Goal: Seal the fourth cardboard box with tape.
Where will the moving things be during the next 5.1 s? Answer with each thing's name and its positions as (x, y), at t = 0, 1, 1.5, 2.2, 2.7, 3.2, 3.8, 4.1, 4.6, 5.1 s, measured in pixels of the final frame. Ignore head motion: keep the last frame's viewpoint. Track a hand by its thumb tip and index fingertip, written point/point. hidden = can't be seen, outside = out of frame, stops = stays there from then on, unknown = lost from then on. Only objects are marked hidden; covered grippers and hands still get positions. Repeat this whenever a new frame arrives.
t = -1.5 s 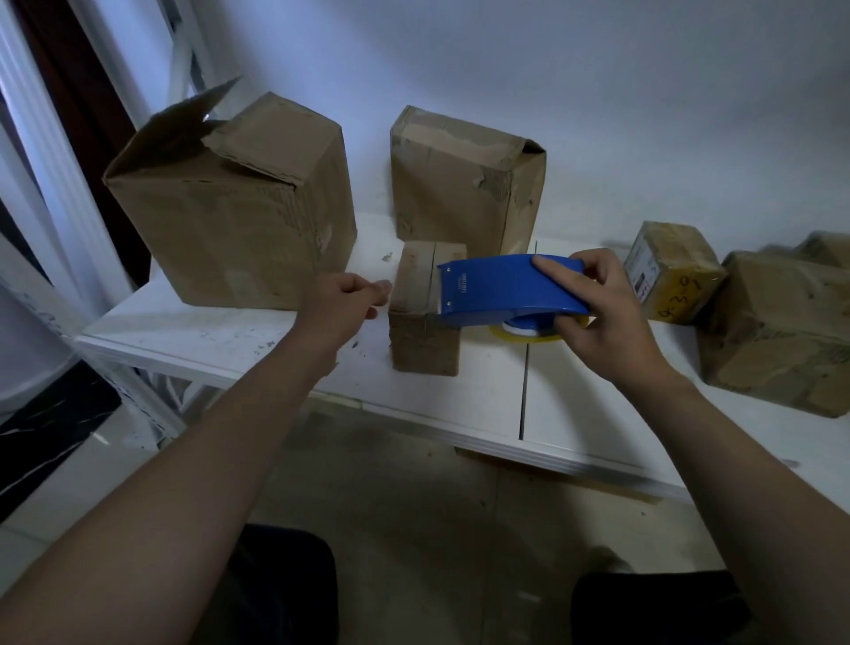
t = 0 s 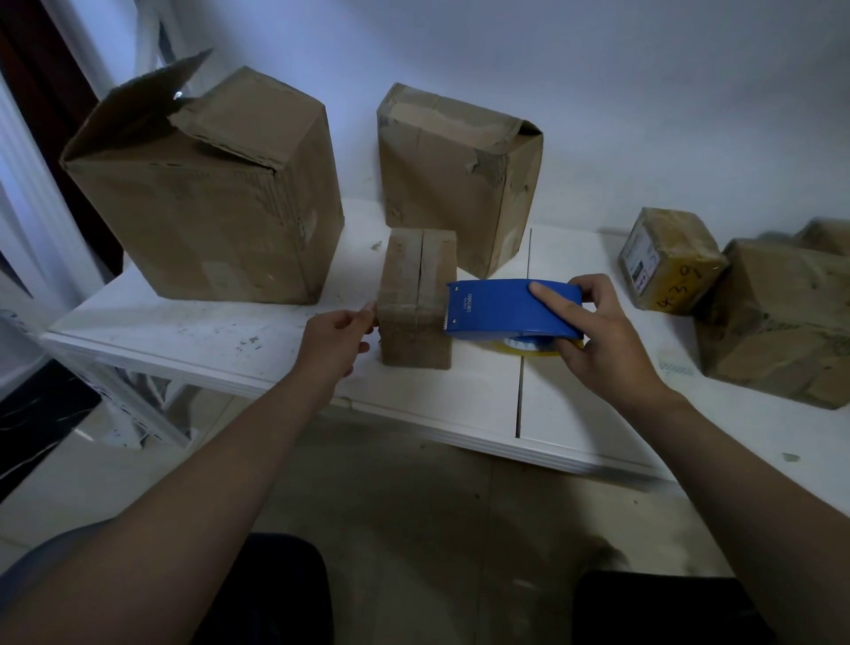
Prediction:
blue tape dispenser with yellowish tape roll: (518, 315) (500, 319) (501, 319) (532, 314) (528, 319) (534, 333) (536, 338) (521, 339) (543, 331) (543, 331)
left hand: (370, 299)/(376, 319) (419, 283)/(352, 267) (349, 281)/(369, 307) (416, 282)/(412, 260) (457, 295)/(417, 255) (453, 295)/(419, 255) (417, 270)/(389, 241) (383, 284)/(381, 308) (404, 276)/(403, 309) (376, 273)/(390, 315)
right hand: (556, 338)/(538, 281) (535, 345)/(522, 290) (538, 346)/(525, 290) (568, 336)/(554, 282) (557, 331)/(534, 277) (571, 329)/(545, 279) (575, 343)/(582, 333) (507, 295)/(522, 301) (419, 278)/(456, 297) (458, 274)/(453, 315)

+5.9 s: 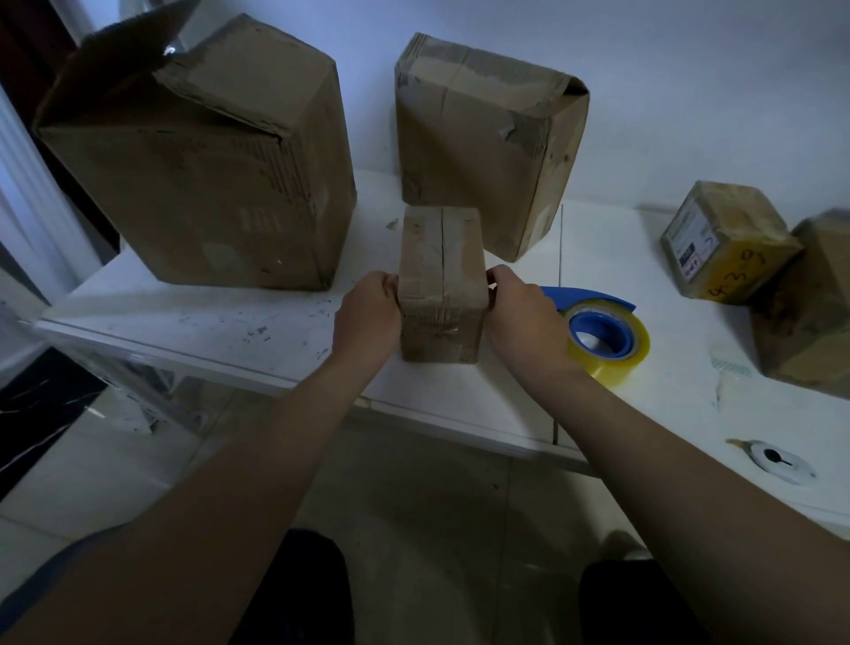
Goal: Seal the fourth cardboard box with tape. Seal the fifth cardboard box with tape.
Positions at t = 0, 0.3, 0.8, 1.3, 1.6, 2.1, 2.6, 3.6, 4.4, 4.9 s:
small brown cardboard box: (442, 285) (443, 284) (442, 284) (444, 284) (442, 282) (447, 283) (437, 294) (627, 203) (676, 234) (690, 226)
left hand: (385, 273)/(398, 299) (364, 271)/(385, 253) (456, 291)/(434, 236) (456, 300)/(399, 235) (450, 298)/(421, 267) (453, 309)/(439, 294) (379, 264)/(390, 208) (650, 279)/(637, 188) (664, 248)/(661, 231) (645, 241)/(658, 190)
right hand: (491, 294)/(487, 282) (511, 286)/(499, 253) (450, 287)/(439, 247) (452, 317)/(477, 246) (455, 315)/(492, 254) (446, 319)/(467, 238) (403, 338)/(468, 264) (653, 262)/(691, 179) (746, 240)/(704, 223) (737, 253)/(724, 219)

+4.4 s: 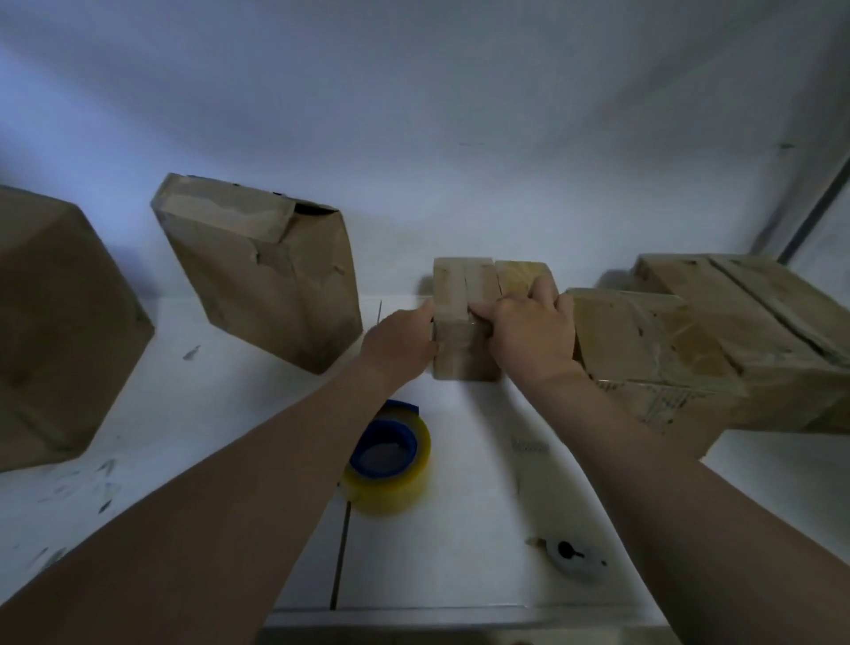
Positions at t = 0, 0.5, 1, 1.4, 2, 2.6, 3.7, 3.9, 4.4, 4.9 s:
small brown cardboard box: (467, 318) (476, 309) (476, 301) stops
blue tape dispenser with yellowish tape roll: (382, 455) (382, 455) (382, 455) (382, 455) (382, 455) (382, 455) (382, 455) (382, 455) (372, 457) (385, 419)
medium narrow cardboard box: (266, 269) (266, 269) (266, 269) (257, 270) (269, 274) (244, 250) (41, 540) (49, 526) (47, 523) outside
left hand: (443, 338)/(442, 321) (417, 338)/(422, 287) (249, 326)/(261, 280) (196, 298)/(203, 246) (192, 262)/(196, 238) (102, 216)/(109, 169) (50, 543)/(93, 426) (77, 515)/(109, 417) (99, 502)/(125, 398) (82, 470)/(93, 398)
right hand: (503, 321)/(471, 309) (498, 336)/(485, 304) (376, 320)/(394, 255) (290, 287)/(313, 221) (264, 271)/(292, 215) (251, 270)/(271, 199) (315, 424)/(310, 375) (391, 447)/(394, 387) (402, 442)/(408, 414) (416, 427)/(440, 381)

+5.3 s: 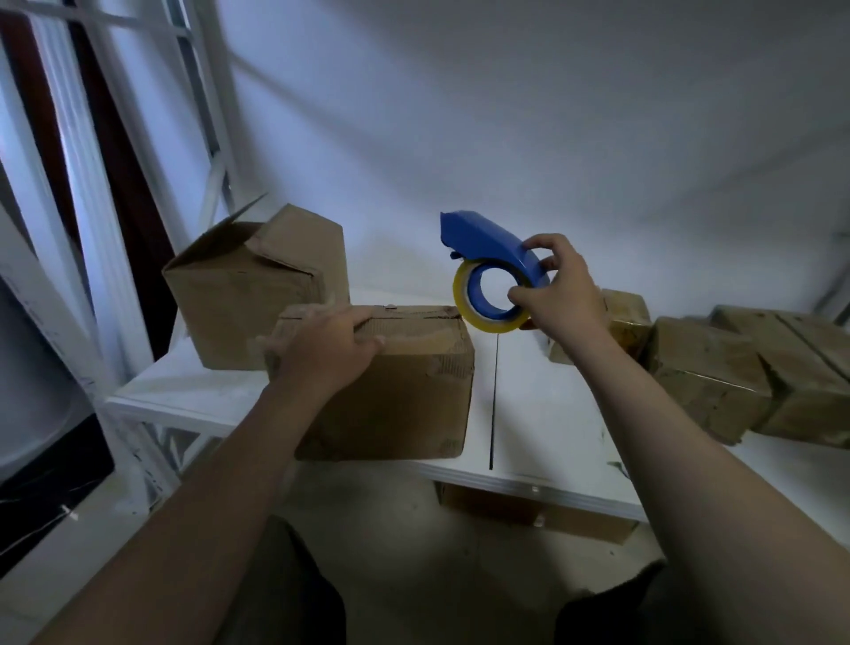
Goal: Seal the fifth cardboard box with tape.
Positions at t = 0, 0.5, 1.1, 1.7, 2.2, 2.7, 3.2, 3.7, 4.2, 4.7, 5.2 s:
blue tape dispenser with yellowish tape roll: (493, 271) (460, 269) (477, 270) (477, 270) (463, 275) (466, 274) (487, 277) (473, 282) (473, 282) (471, 283) (449, 274)
medium narrow cardboard box: (375, 380) (448, 353) (451, 342) (451, 342) (451, 342) (451, 342) (451, 342) (451, 342) (447, 347) (440, 340) (431, 355)
left hand: (385, 332)/(373, 305) (435, 345)/(435, 307) (405, 238)/(421, 267) (402, 253)/(425, 279) (404, 287)/(401, 301) (406, 282)/(393, 298) (357, 289)/(361, 308) (357, 312)/(363, 333) (374, 330)/(371, 366) (407, 312)/(392, 285) (380, 316)/(382, 285)
right hand: (507, 291)/(526, 244) (484, 286)/(478, 241) (503, 288)/(501, 250) (503, 291)/(500, 251) (494, 283)/(480, 241) (497, 281)/(478, 238) (522, 282)/(500, 242) (513, 282)/(478, 250) (514, 285)/(481, 247) (514, 286)/(482, 248) (483, 282)/(467, 241)

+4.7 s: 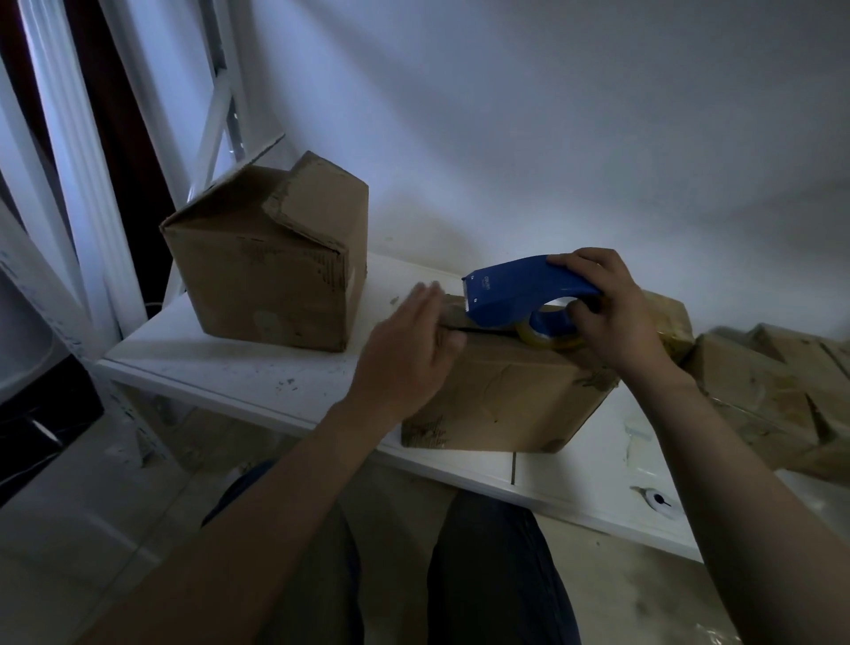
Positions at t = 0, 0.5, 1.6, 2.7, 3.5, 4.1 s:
blue tape dispenser with yellowish tape roll: (535, 299) (510, 286) (554, 318) (556, 317) (597, 333) (604, 333)
medium narrow cardboard box: (501, 375) (484, 385) (492, 385) (503, 389) (509, 389) (515, 391)
left hand: (457, 327)/(439, 287) (421, 321)/(422, 279) (458, 348)/(432, 284) (471, 351)/(451, 283) (483, 359)/(478, 302) (510, 365)/(493, 303)
right hand: (579, 306)/(555, 260) (547, 298)/(537, 248) (588, 336)/(590, 274) (585, 329)/(594, 271) (630, 348)/(631, 288) (637, 354)/(639, 289)

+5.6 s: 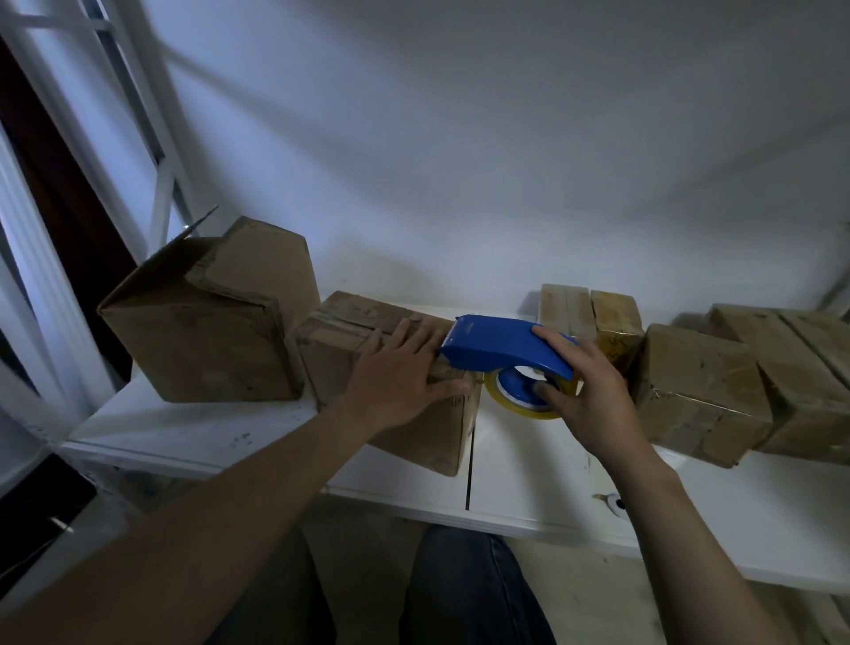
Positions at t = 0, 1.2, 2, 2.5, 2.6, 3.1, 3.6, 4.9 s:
blue tape dispenser with yellowish tape roll: (515, 360) (543, 364) (594, 410) (557, 405) (554, 403) (564, 453) (534, 460) (505, 446)
medium narrow cardboard box: (390, 380) (394, 382) (398, 381) (397, 382) (395, 382) (409, 377) (395, 362) (374, 347)
left hand: (466, 379)/(446, 320) (472, 379)/(443, 326) (473, 381)/(443, 326) (475, 380)/(473, 336) (475, 380)/(474, 335) (471, 382)/(483, 344) (407, 372)/(425, 341) (370, 353)/(381, 333)
right hand: (536, 385)/(536, 327) (567, 382)/(551, 324) (621, 429)/(608, 372) (595, 405)/(561, 358) (601, 401)/(555, 352) (602, 455)/(592, 432) (556, 455)/(559, 423) (379, 353)/(386, 326)

